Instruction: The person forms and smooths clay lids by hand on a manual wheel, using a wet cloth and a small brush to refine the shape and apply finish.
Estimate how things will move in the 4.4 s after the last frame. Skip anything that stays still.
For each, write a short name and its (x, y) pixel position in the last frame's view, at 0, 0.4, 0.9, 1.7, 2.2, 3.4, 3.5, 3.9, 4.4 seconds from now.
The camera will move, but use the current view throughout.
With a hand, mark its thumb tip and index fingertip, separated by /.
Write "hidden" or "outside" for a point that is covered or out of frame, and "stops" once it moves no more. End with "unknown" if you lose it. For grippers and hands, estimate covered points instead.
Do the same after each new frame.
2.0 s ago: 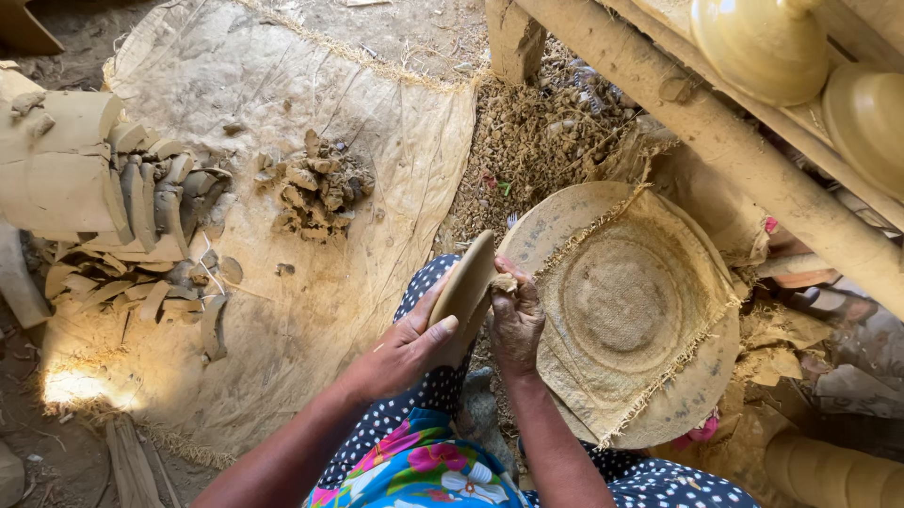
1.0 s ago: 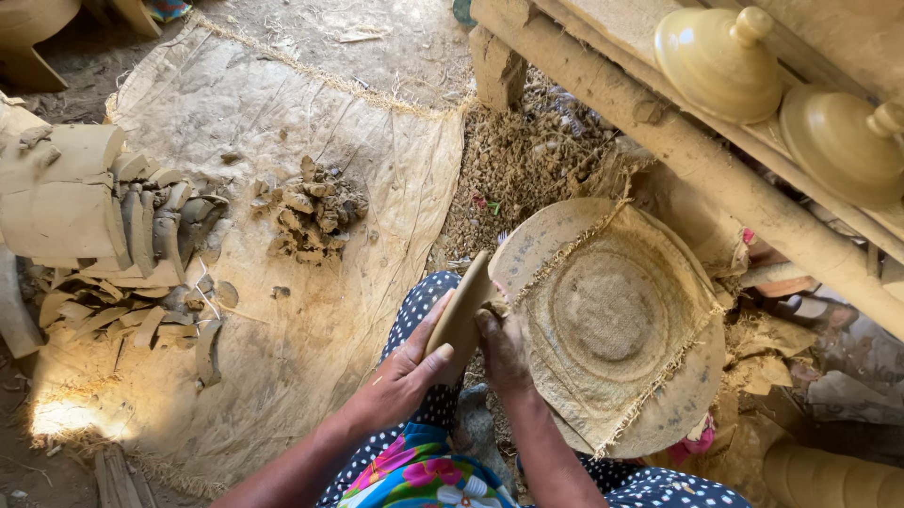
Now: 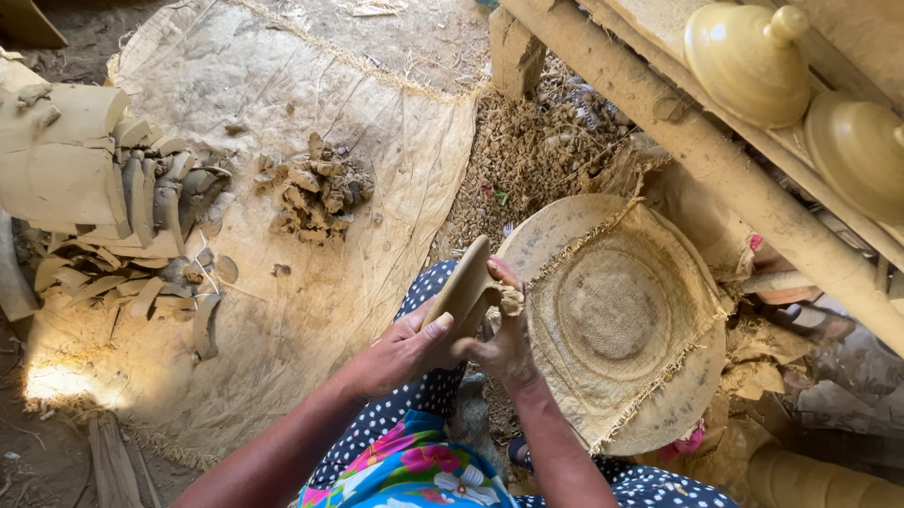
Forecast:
strip of excess clay: (510, 299) (512, 300) (502, 323) (521, 299) (502, 342) (505, 354) (494, 355) (523, 327) (524, 328)
left hand: (447, 319)/(466, 295) (447, 324)/(460, 293) (454, 319)/(466, 281) (453, 333)/(462, 287) (458, 324)/(466, 286) (458, 325)/(471, 279) (457, 318)/(472, 288) (460, 335)/(473, 302) (457, 341)/(467, 302)
right hand: (452, 341)/(490, 275) (486, 292)/(496, 254) (472, 310)/(479, 279) (498, 294)/(496, 273) (469, 328)/(499, 272) (468, 330)/(500, 273) (453, 330)/(496, 270) (495, 298)/(494, 278) (505, 299)/(503, 276)

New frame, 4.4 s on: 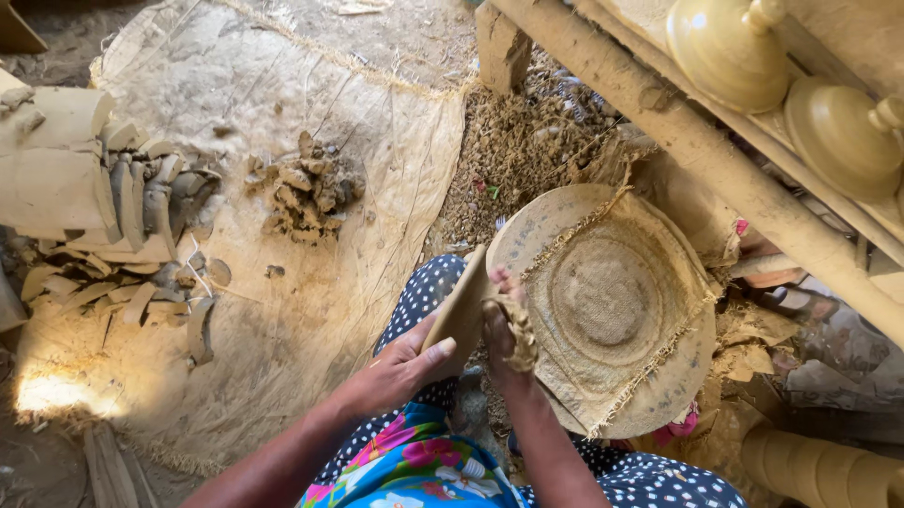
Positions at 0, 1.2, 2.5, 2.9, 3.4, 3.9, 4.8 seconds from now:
unfinished clay lid: (458, 310) (460, 309) (454, 312) (461, 321) (461, 314) (442, 323) (405, 306)
strip of excess clay: (517, 330) (506, 352) (506, 357) (517, 364) (504, 351) (536, 245) hidden
left hand: (451, 344)/(460, 306) (453, 341)/(462, 302) (456, 338)/(461, 288) (458, 356)/(460, 300) (456, 353)/(466, 311) (430, 359)/(448, 325) (373, 272)/(416, 272)
right hand: (497, 302)/(495, 279) (463, 337)/(492, 288) (467, 351)/(485, 290) (492, 333)/(482, 292) (496, 321)/(495, 277) (535, 186)/(539, 174) (417, 323)/(414, 309)

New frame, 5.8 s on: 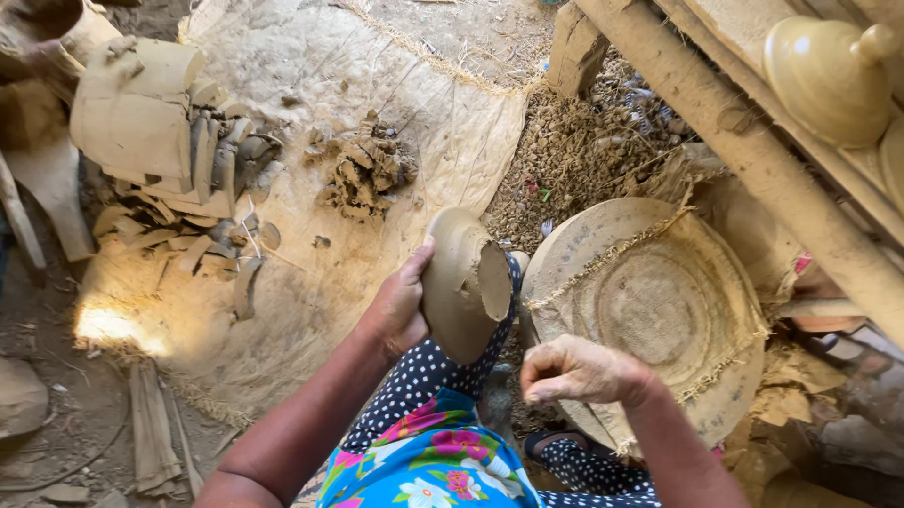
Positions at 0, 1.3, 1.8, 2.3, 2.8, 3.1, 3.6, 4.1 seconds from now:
unfinished clay lid: (465, 285) (491, 285) (521, 283) (540, 284) (560, 297) (541, 313) (545, 305) (542, 298)
left hand: (429, 244)/(462, 248) (450, 302)/(501, 292) (483, 313)/(535, 298) (504, 318)/(552, 313) (439, 263)/(547, 267) (469, 274)/(525, 272) (478, 280)/(536, 269) (489, 291)/(545, 278)
right hand: (529, 386)/(529, 389) (533, 305)/(538, 287) (560, 313)/(572, 287) (549, 338)/(602, 293) (617, 364)/(620, 311) (572, 361)/(595, 311) (589, 329)/(604, 298) (582, 336)/(599, 292)

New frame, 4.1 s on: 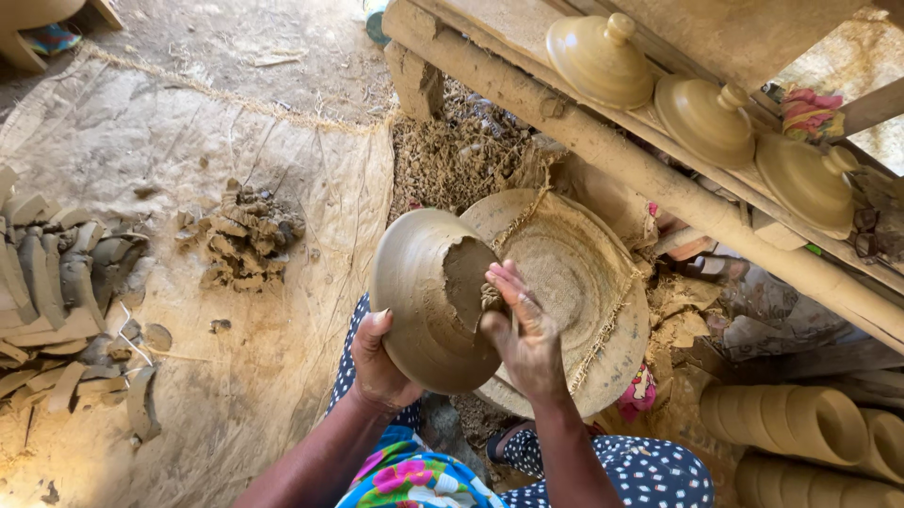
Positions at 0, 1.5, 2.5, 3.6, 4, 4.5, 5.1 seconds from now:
unfinished clay lid: (438, 301) (472, 323) (465, 324) (450, 325) (440, 326) (423, 323) (407, 329)
left hand: (386, 310)/(437, 283) (398, 305)/(452, 291) (402, 313)/(454, 297) (391, 321)/(443, 305) (376, 315)/(431, 296) (352, 312)/(402, 290) (316, 314)/(363, 291)
right hand: (481, 321)/(485, 279) (509, 386)/(522, 306) (516, 348)/(540, 282) (509, 342)/(521, 323) (582, 321)/(594, 309) (565, 332)/(554, 328) (562, 350)/(547, 332)

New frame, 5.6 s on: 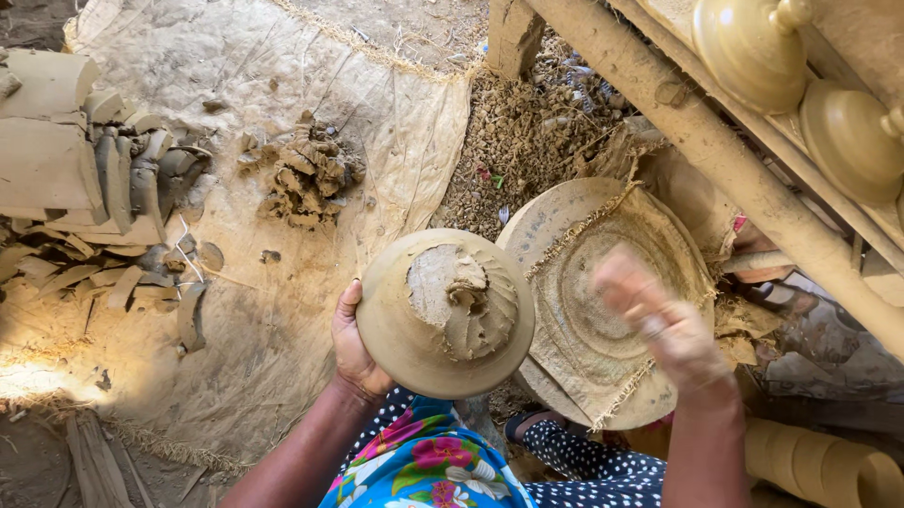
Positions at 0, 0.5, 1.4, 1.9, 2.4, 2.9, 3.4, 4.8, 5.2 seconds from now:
unfinished clay lid: (445, 312) (456, 305) (482, 314) (495, 323) (499, 320) (504, 308) (537, 310) (522, 302) (564, 308)
left hand: (355, 284)/(409, 270) (380, 284)/(433, 270) (412, 280)/(464, 275) (427, 281)/(481, 280) (440, 284)/(496, 283) (446, 288)/(502, 284) (419, 283)/(514, 296) (464, 300)/(523, 293) (460, 331)/(540, 330)
right hand: (575, 350)/(567, 331) (494, 364)/(515, 307) (522, 361)/(531, 332) (528, 355)/(539, 310) (531, 341)/(545, 301) (534, 349)/(563, 292) (595, 368)/(609, 319) (545, 354)/(592, 301) (632, 361)/(652, 318)

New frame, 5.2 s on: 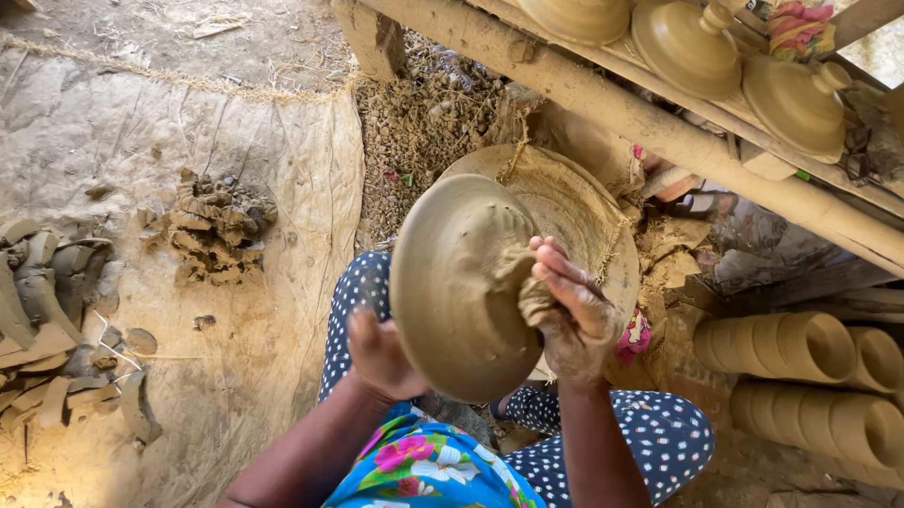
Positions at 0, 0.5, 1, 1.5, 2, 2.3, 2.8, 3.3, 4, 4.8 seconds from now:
unfinished clay lid: (468, 286) (455, 307) (450, 296) (452, 289) (464, 311) (466, 313) (462, 305) (458, 300) (462, 318) (502, 280)
left hand: (381, 341)/(457, 314) (391, 309)/(450, 286) (393, 309)/(448, 283) (402, 319)/(458, 293) (391, 304)/(457, 285) (404, 306)/(461, 290) (403, 312)/(461, 290) (413, 324)/(467, 302) (417, 317)/(469, 302) (479, 340)/(522, 322)
right hand: (539, 315)/(544, 270) (490, 327)/(504, 282) (490, 318)/(504, 269) (482, 338)/(515, 270) (505, 362)/(514, 295) (500, 330)/(517, 288) (498, 323)/(516, 280) (486, 337)/(519, 277) (482, 339)/(504, 282) (546, 283)/(563, 248)

